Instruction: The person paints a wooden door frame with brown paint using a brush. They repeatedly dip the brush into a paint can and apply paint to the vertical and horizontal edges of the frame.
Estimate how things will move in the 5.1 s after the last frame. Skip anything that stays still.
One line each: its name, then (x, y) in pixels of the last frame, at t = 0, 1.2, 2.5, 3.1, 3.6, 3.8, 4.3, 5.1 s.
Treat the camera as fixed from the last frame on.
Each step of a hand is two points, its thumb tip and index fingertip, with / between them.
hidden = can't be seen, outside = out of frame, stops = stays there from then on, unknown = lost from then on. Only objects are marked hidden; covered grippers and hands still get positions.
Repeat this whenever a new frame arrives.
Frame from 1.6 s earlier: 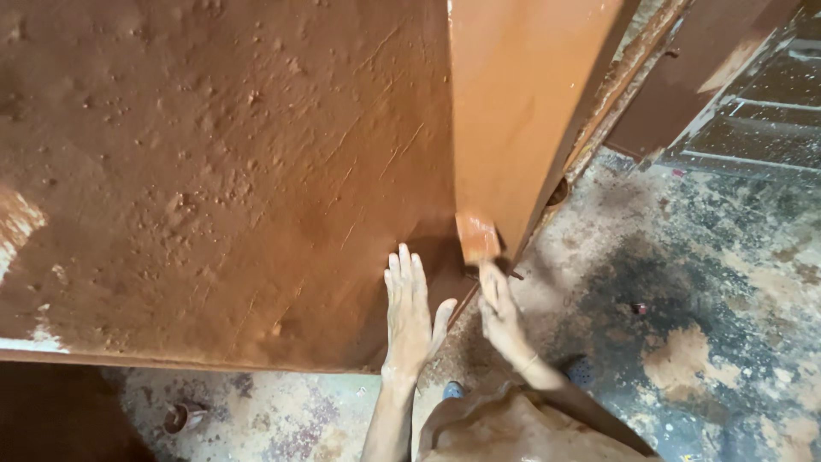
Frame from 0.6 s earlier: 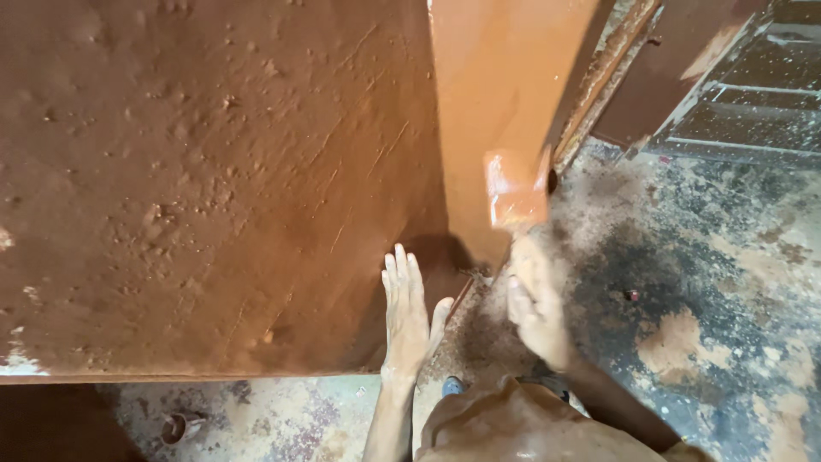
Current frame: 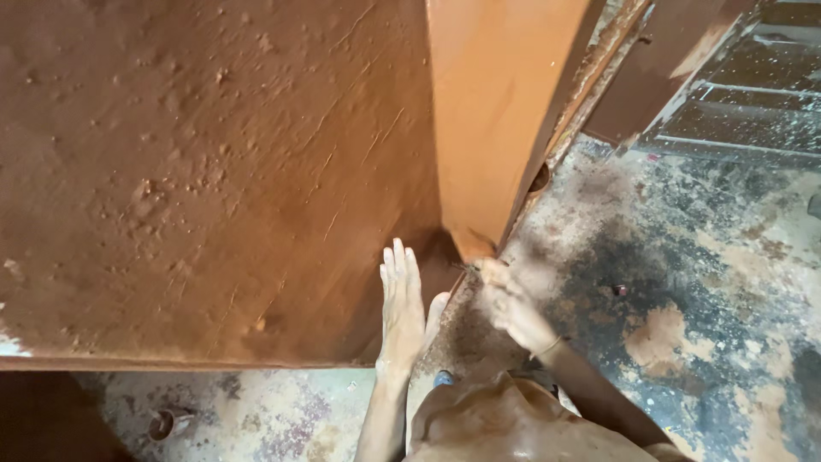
wide paint-covered brush: (478, 253) (437, 252) (407, 241) (425, 319) (434, 281) (431, 283) (443, 229) (456, 253)
left hand: (446, 292)/(406, 249) (434, 303)/(390, 264) (415, 317)/(360, 292) (418, 334)/(366, 310) (459, 304)/(462, 298) (450, 308)/(457, 305) (443, 263)/(458, 268) (456, 267)/(462, 267)
right hand: (490, 291)/(481, 263) (462, 285)/(447, 266) (483, 285)/(454, 260) (457, 345)/(448, 340) (467, 330)/(453, 295) (489, 271)/(501, 227) (484, 237)/(513, 190) (487, 250)/(515, 193)

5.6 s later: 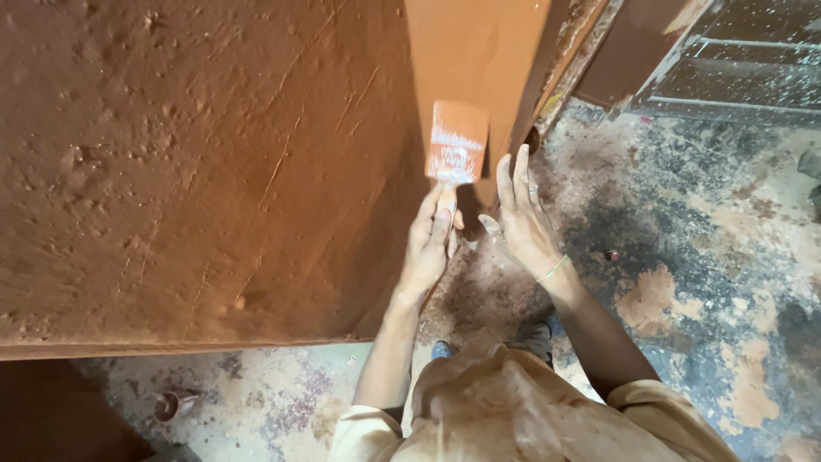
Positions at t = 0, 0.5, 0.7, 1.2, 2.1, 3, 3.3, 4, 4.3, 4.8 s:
wide paint-covered brush: (454, 164) (454, 234) (451, 189) (440, 172) (463, 162) (435, 159) (421, 145) (402, 225) (390, 240) (424, 259)
left hand: (445, 210)/(446, 182) (455, 255)/(454, 243) (452, 217)/(440, 195) (442, 208)/(437, 186) (451, 226)/(448, 189) (448, 219)/(428, 184) (432, 210)/(408, 175) (413, 291)/(391, 255) (409, 292)/(386, 263) (432, 286)/(430, 268)
right hand: (482, 218)/(507, 157) (488, 216)/(513, 154) (488, 216)/(511, 154) (487, 218)/(511, 157) (501, 214)/(514, 154) (487, 215)/(514, 153) (488, 215)/(518, 154) (495, 208)/(520, 147) (487, 216)/(520, 152) (491, 213)/(528, 150)

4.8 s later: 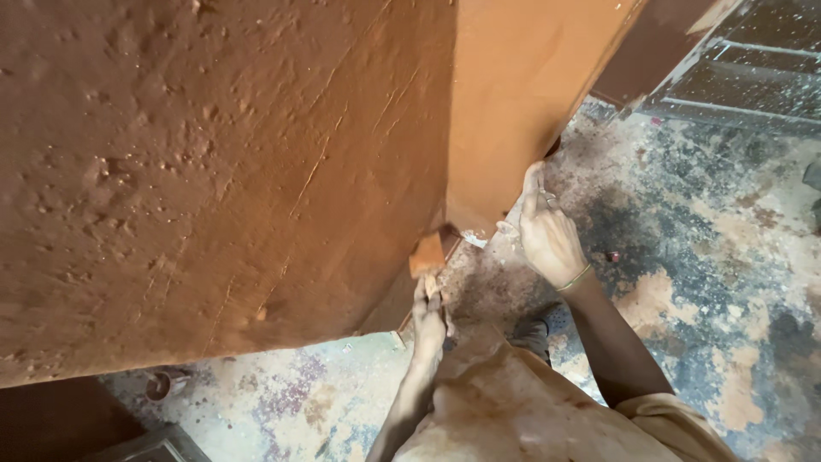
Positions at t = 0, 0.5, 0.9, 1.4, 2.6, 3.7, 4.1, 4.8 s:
wide paint-covered brush: (427, 264) (448, 180) (448, 249) (488, 176) (457, 180) (431, 189) (446, 248) (413, 197)
left hand: (435, 293)/(432, 274) (441, 234)/(434, 203) (449, 271)/(447, 260) (463, 253)/(460, 209) (445, 251)/(439, 213) (434, 266)/(418, 228) (447, 279)/(442, 261) (428, 266)/(403, 230)

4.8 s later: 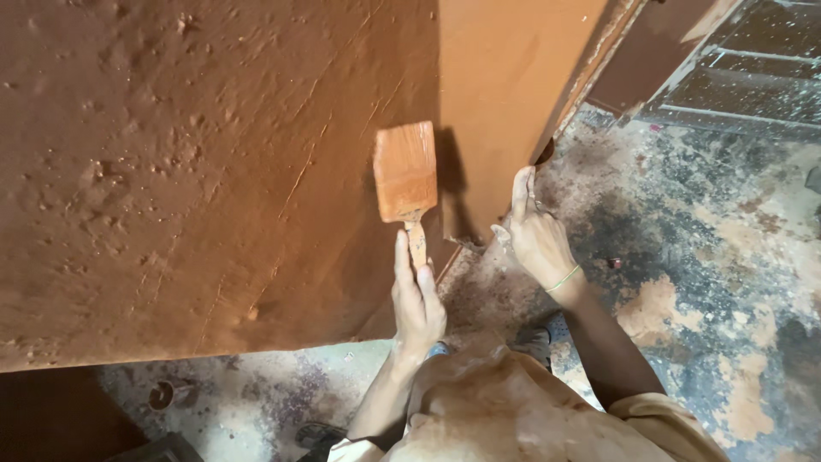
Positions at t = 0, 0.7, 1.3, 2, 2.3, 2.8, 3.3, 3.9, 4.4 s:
wide paint-covered brush: (408, 199) (431, 251) (430, 240) (433, 242) (385, 216) (441, 285) (370, 270) (422, 299) (363, 271)
left hand: (422, 266)/(399, 231) (434, 296)/(422, 272) (457, 281)/(432, 268) (494, 289)/(450, 276) (458, 275)/(413, 263) (468, 307)/(446, 299) (451, 310)/(396, 305) (462, 325)/(434, 319) (412, 320)/(374, 308)
right hand: (498, 228)/(532, 166) (495, 235)/(534, 173) (526, 202)/(538, 149) (510, 203)/(496, 170) (519, 205)/(503, 174) (529, 203)/(513, 176) (520, 213)/(502, 190) (455, 242)/(434, 181) (448, 242)/(425, 180)

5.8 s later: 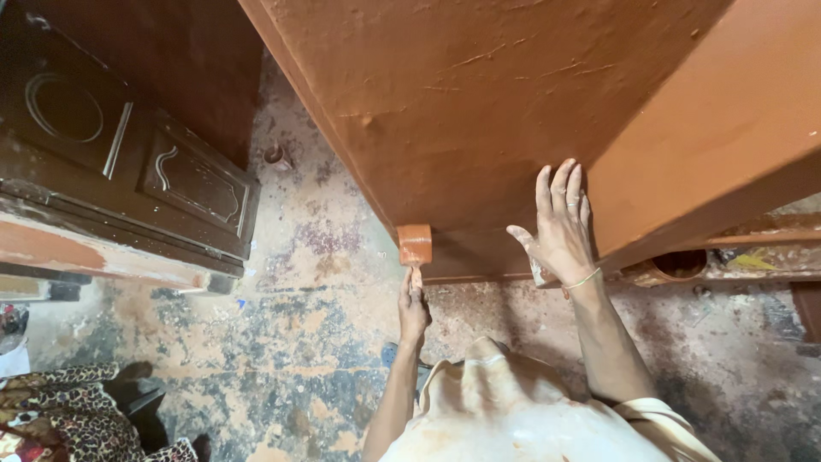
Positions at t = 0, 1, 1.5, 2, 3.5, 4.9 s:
wide paint-covered brush: (414, 254) (445, 254) (473, 196) (485, 222) (576, 187) (548, 255)
left hand: (417, 285)/(410, 267) (451, 287)/(442, 265) (467, 266)/(458, 226) (482, 259)/(479, 238) (486, 241)/(460, 200) (472, 246)/(444, 207)
right hand: (510, 232)/(548, 169) (513, 235)/(547, 170) (519, 241)/(546, 171) (515, 238)/(534, 194) (582, 239)/(564, 225) (546, 273)/(544, 267)

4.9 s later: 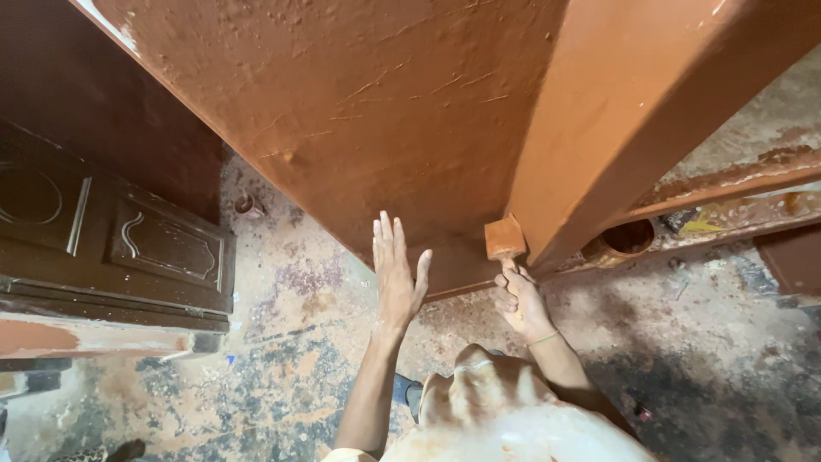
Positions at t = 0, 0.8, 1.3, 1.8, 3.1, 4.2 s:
wide paint-covered brush: (505, 249) (524, 183) (504, 237) (509, 166) (503, 117) (404, 256)
left hand: (428, 252)/(394, 218) (429, 255)/(396, 220) (421, 252)/(386, 219) (413, 252)/(378, 219) (389, 249)/(352, 216) (351, 250)/(317, 217)
right hand: (507, 267)/(504, 261) (522, 235)/(526, 199) (513, 271)/(506, 254) (522, 221)/(513, 191) (512, 194)/(521, 145) (416, 299)/(412, 261)

